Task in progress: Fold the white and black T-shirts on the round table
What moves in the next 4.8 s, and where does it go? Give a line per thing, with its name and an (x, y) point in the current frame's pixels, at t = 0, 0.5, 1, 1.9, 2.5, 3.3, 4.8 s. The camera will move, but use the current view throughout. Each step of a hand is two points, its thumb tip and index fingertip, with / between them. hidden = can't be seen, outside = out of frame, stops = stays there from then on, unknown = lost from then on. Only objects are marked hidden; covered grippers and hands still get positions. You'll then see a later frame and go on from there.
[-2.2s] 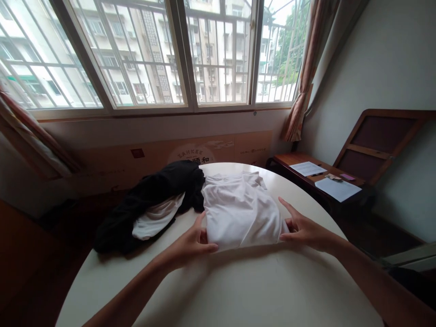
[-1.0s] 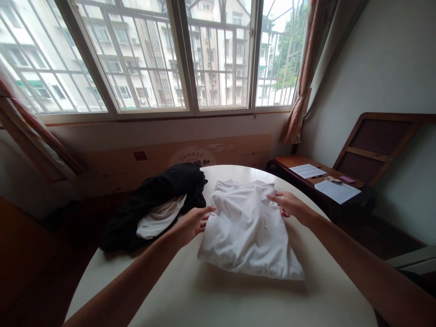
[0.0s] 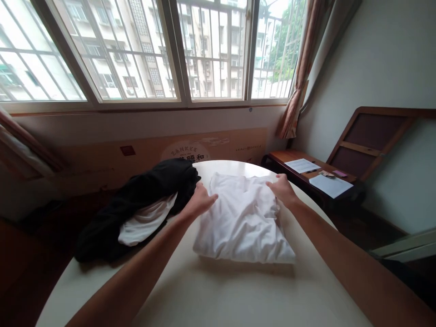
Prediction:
white T-shirt: (242, 218) (242, 222) (248, 241) (245, 241) (244, 244) (237, 252) (274, 213)
right hand: (265, 184)/(271, 178) (295, 267)/(288, 272) (295, 256)/(305, 264) (254, 236)/(255, 215) (238, 216)/(241, 200) (199, 204)/(201, 193) (246, 205)/(247, 193)

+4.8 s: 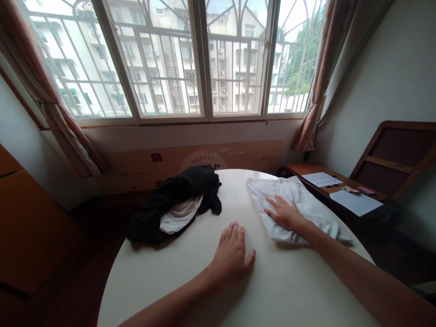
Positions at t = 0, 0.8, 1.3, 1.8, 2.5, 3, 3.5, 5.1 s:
white T-shirt: (294, 211) (306, 229) stops
black T-shirt with pink lettering: (176, 193) (176, 193) (182, 187) (237, 221) (222, 232) (222, 223) (222, 219) (216, 204)
left hand: (253, 251)/(243, 228) (225, 212)/(223, 201) (189, 172)/(189, 171) (218, 164)/(213, 169) (246, 242)/(239, 211) (209, 193)/(209, 198) (200, 196)/(200, 188) unknown
right hand: (265, 209)/(266, 198) (270, 204)/(269, 198) (268, 206)/(268, 202) (269, 204)/(271, 210) (305, 179)/(290, 183) (280, 197)/(282, 192) (281, 202)/(280, 201) (266, 214)/(260, 208)

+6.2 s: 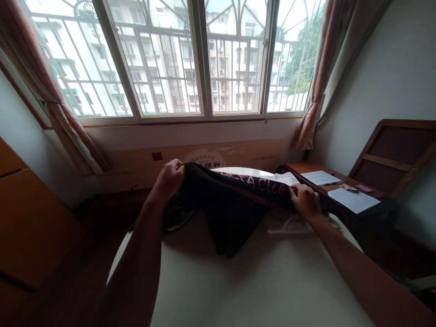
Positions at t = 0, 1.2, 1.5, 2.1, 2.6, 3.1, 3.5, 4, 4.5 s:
black T-shirt with pink lettering: (235, 202) (251, 242) (251, 245) (244, 231) (241, 230) stops
left hand: (187, 171)/(186, 173) (191, 188)/(189, 187) (178, 192)/(176, 193) (170, 178)/(166, 175) (188, 179)/(189, 175) (201, 170)/(197, 165) (204, 174)/(200, 167) (220, 187)/(220, 188) (227, 180)/(229, 172)
right hand: (290, 188)/(290, 189) (276, 277)/(250, 262) (268, 199)/(262, 199) (273, 182)/(273, 183) (263, 187)/(263, 186) (256, 176)/(257, 169) (255, 191)/(254, 190) (277, 201)/(294, 211) (278, 201)/(275, 181)

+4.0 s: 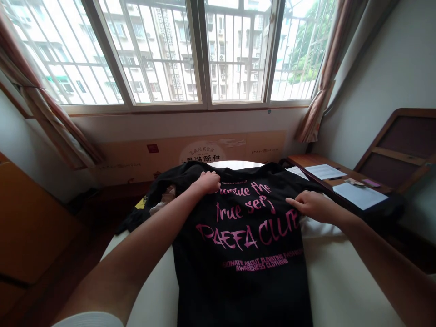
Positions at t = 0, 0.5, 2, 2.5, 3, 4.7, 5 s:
black T-shirt with pink lettering: (240, 236) (239, 233) (252, 239) (247, 238) (244, 238) stops
left hand: (219, 185)/(218, 185) (227, 177)/(228, 167) unknown
right hand: (285, 201)/(305, 213) (288, 203)/(283, 178) (308, 201)/(297, 191) unknown

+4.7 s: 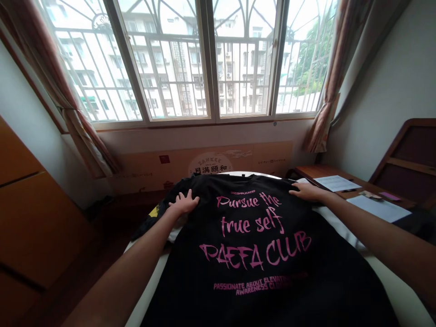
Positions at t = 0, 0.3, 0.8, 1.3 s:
right hand: (290, 193)/(292, 187) (287, 189)/(288, 191) (302, 186)/(302, 182) (280, 186)/(284, 179)

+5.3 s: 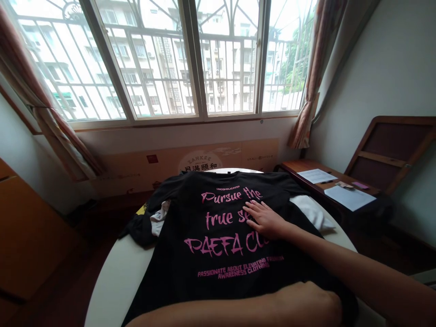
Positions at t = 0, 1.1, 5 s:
left hand: (336, 324)/(330, 323) outside/(344, 318) unknown
right hand: (246, 222)/(243, 208) (246, 224)/(243, 209) (188, 298)/(180, 255)

